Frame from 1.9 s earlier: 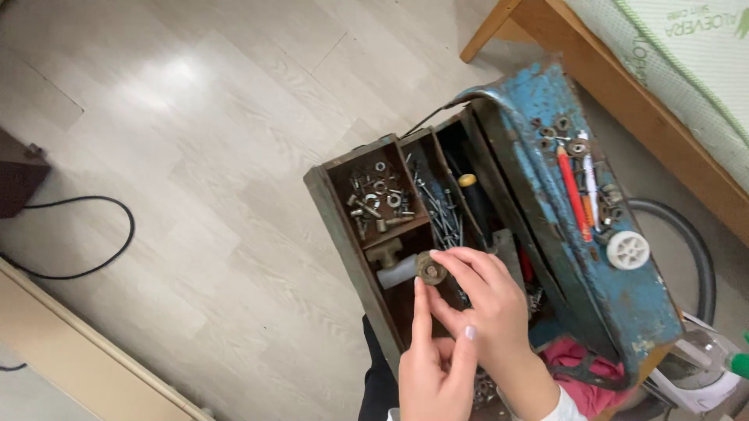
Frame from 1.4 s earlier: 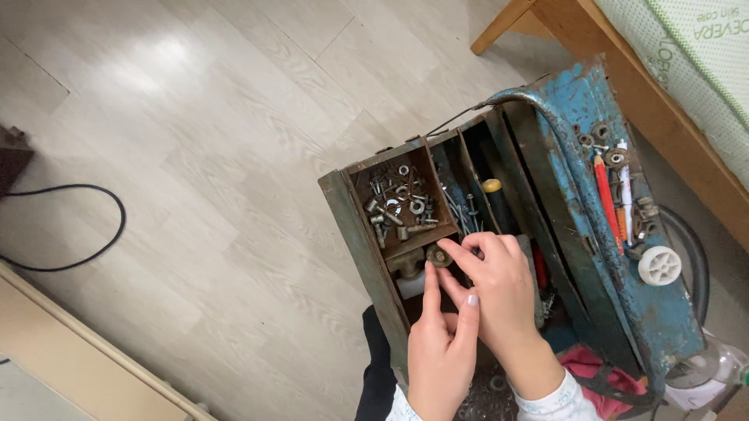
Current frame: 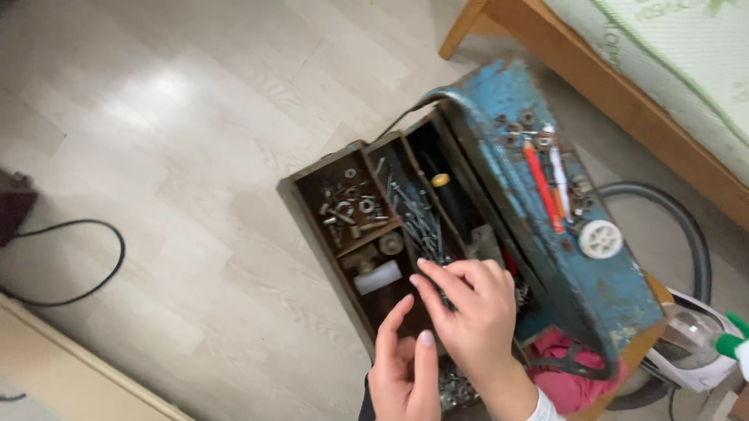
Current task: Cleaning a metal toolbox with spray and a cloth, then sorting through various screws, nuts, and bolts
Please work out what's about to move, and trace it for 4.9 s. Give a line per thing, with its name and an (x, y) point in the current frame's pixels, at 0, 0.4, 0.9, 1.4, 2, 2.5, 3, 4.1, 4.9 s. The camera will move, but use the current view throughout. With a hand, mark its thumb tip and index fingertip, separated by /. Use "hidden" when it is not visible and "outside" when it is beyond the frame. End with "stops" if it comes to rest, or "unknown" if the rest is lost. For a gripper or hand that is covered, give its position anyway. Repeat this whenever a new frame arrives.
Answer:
white plastic wheel: (600, 240) (600, 240) (600, 240) (601, 243) (642, 289) (457, 313) (395, 308) stops
left hand: (426, 335)/(414, 298) (545, 337)/(535, 299) (625, 298)/(550, 255) (630, 292)/(562, 252) (663, 382)/(580, 293) (492, 392)/(430, 327) (438, 351)/(394, 320) (433, 346)/(391, 313) (605, 289)/(591, 265)
right hand: (417, 276)/(421, 264) (544, 283)/(552, 272) (577, 268)/(604, 231) (572, 262)/(592, 229) (612, 298)/(656, 267) (453, 326)/(468, 287) (402, 319)/(403, 288) (404, 318)/(409, 294) (591, 271)/(595, 257)

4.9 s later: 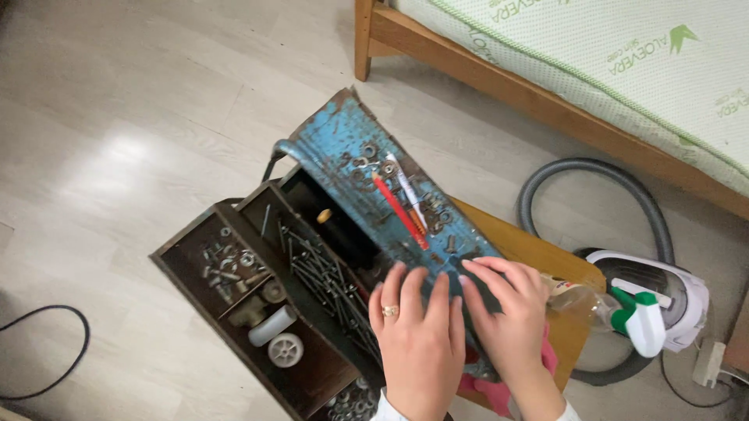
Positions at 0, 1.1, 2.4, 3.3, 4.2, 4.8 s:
short metal bolt: (452, 244) (465, 263) (305, 339) (297, 337) hidden hidden
left hand: (457, 299)/(445, 277) (468, 287)/(458, 262) (326, 384)/(313, 350) (322, 383)/(311, 342) (444, 222)/(436, 199) (444, 223)/(437, 201)
right hand: (463, 278)/(464, 263) (469, 269)/(467, 266) (320, 346)/(320, 344) (323, 341)/(321, 331) (444, 219)/(449, 203) (441, 218)/(449, 203)

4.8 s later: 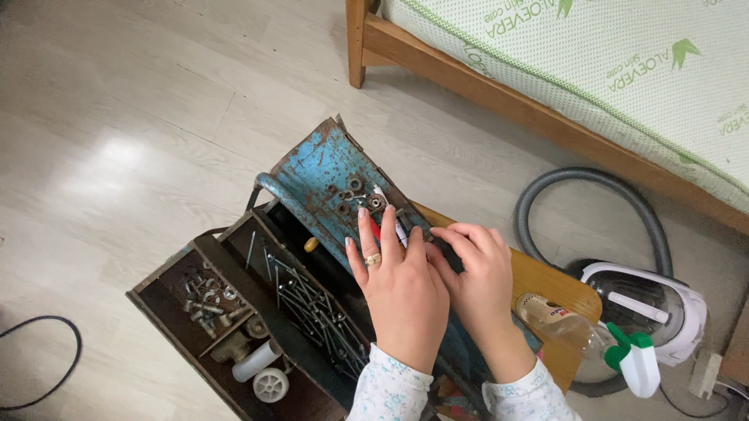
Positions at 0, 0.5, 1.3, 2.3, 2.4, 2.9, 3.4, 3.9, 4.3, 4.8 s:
chunky metal fitting: (428, 236) (427, 286) (304, 394) hidden hidden hidden hidden hidden hidden hidden
small dark nut: (419, 300) (419, 300) (419, 300) (419, 300) (419, 300) (419, 300) (426, 296) (433, 293) (432, 293) (416, 330)
left hand: (427, 255)/(421, 231) (417, 325)/(419, 278) outside/(300, 381) (290, 361)/(287, 335) (289, 361)/(287, 334) (281, 371)/(282, 342) (350, 343)/(359, 320) (433, 311)/(431, 291) (434, 309)/(433, 293) (409, 378)/(413, 336)
right hand: (426, 246)/(435, 230) (431, 292)/(438, 276) (310, 397)/(313, 383) (294, 342)/(300, 343) (295, 341)/(298, 342) (284, 353)/(288, 345) (405, 328)/(407, 315) (433, 302)/(440, 292) (434, 298)/(438, 290) (421, 332)/(425, 325)

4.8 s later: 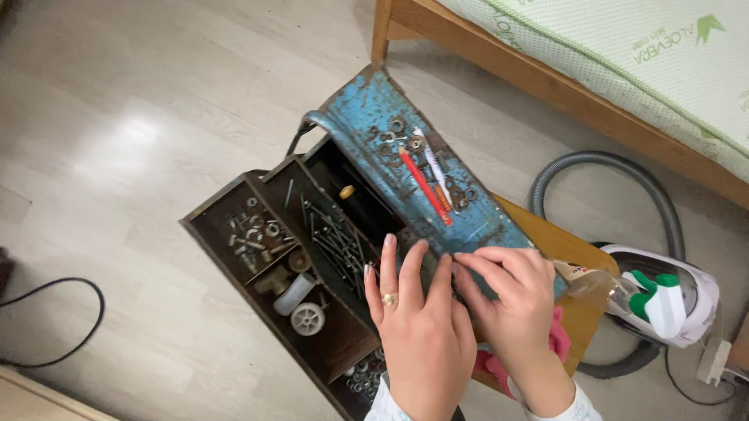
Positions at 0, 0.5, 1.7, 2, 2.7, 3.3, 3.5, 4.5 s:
small dark nut: (452, 258) (345, 306) (332, 295) hidden hidden hidden hidden hidden
steel hex nut: (470, 194) (470, 194) (470, 194) (470, 194) (470, 194) (467, 194) (467, 196) (428, 274)
left hand: (447, 297)/(451, 260) (335, 345)/(341, 309) (331, 318)/(331, 294) (325, 331)/(330, 299) (445, 245)/(453, 209) (468, 224)/(465, 198) (468, 225)/(465, 201) (410, 325)/(424, 278)
right hand: (455, 264)/(459, 258) (355, 310)/(356, 304) (340, 299)/(339, 296) (334, 308)/(336, 301) (470, 221)/(477, 203) (470, 212)/(466, 194) (471, 211)/(467, 196) (436, 280)/(431, 265)

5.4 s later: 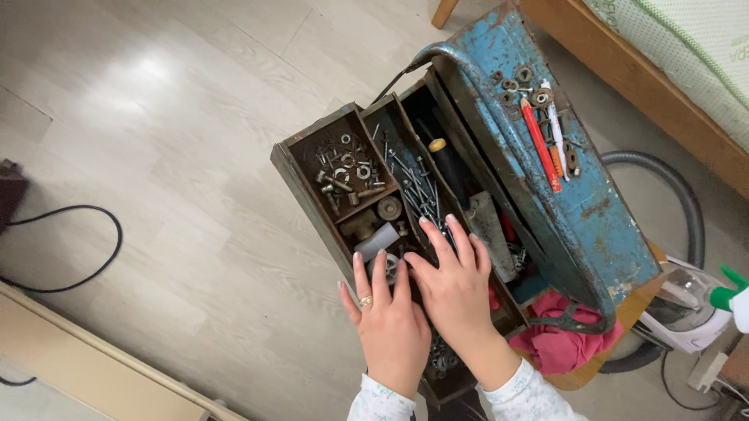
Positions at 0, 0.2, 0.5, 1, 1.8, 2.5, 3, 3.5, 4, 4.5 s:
small metal nut: (576, 172) (576, 172) (576, 172) (576, 172) (572, 173) (574, 207) (435, 265) hidden hidden hidden
left hand: (404, 295)/(403, 262) (415, 287)/(410, 262) (410, 299)/(414, 263) (538, 243)/(547, 202) (584, 195)/(573, 176) (571, 255)/(573, 216) (435, 314)/(437, 270) (417, 291)/(410, 269) (424, 289)/(416, 269) (499, 254)/(506, 216)
right hand: (412, 264)/(408, 259) (416, 263)/(413, 259) (428, 265)/(421, 257) (568, 212)/(569, 199) (559, 192)/(563, 178) (568, 223)/(567, 210) (442, 274)/(438, 263) (417, 267)/(412, 265) (421, 266)/(414, 259) (533, 228)/(534, 214)

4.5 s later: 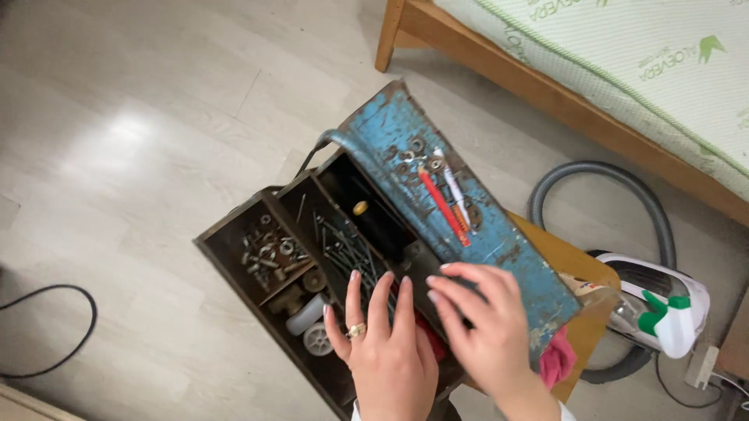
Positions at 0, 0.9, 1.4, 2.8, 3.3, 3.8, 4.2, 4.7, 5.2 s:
small grey metal fastener: hidden (462, 188) (467, 191) (350, 356) (342, 353) hidden hidden hidden hidden
left hand: (407, 320)/(409, 284) (464, 202)/(459, 180) (466, 197)/(464, 180) (336, 391)/(344, 353) (345, 398)/(338, 362) (344, 394)/(338, 361) (356, 385)/(355, 348) (450, 280)/(456, 250) (475, 242)/(467, 212)
right hand: (433, 293)/(431, 280) (459, 198)/(465, 192) (462, 197)/(466, 195) (354, 360)/(357, 358) (352, 357)/(356, 350) (344, 344)/(354, 348) (359, 349)/(363, 338) (471, 243)/(476, 235) (467, 235)/(473, 216)

